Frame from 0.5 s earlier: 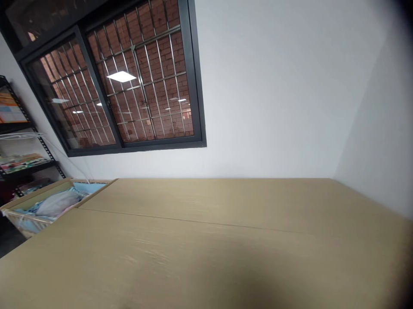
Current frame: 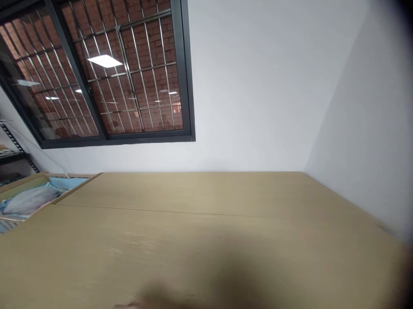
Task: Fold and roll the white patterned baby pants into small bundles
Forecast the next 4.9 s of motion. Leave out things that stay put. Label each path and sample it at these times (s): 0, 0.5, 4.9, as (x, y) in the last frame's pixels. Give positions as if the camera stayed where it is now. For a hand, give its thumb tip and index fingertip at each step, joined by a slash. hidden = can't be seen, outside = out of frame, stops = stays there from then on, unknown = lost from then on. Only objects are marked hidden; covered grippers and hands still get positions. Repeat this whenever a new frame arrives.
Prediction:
white patterned baby pants: hidden (167, 267) (185, 246)

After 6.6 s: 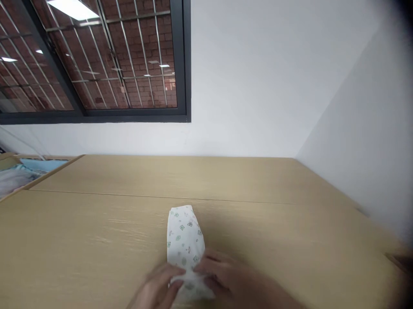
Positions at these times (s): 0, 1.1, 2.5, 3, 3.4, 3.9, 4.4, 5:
white patterned baby pants: (186, 251) (184, 240) (183, 229) (185, 216) (184, 216) (186, 214) (186, 209) (190, 202)
left hand: (180, 273)/(185, 269) (191, 291)/(191, 269) (169, 244)/(174, 241) (167, 213)/(170, 211) (174, 213)/(177, 203) (189, 227)/(180, 209) (173, 216)/(181, 206) (187, 208)/(182, 202)
right hand: (207, 269)/(193, 266) (171, 294)/(156, 273) (204, 255)/(192, 240) (194, 207)/(192, 208) (186, 210)/(184, 199) (193, 220)/(190, 204) (195, 212)/(188, 204) (193, 186)/(192, 178)

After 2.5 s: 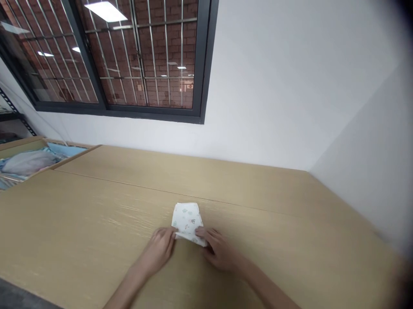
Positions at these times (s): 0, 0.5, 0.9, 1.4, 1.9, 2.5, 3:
white patterned baby pants: (188, 224) (190, 213) (189, 212) (191, 211) (192, 206) (196, 200) (195, 197)
left hand: (173, 235)/(178, 234) (174, 207)/(177, 206) (181, 208)/(183, 199) (193, 224)/(186, 206) (179, 211)/(187, 203) (193, 205)/(189, 199) (202, 221)/(199, 209)
right hand: (206, 251)/(196, 236) (199, 206)/(198, 206) (192, 207)/(191, 196) (197, 217)/(196, 202) (200, 211)/(194, 202) (200, 186)/(200, 178) (191, 206)/(184, 201)

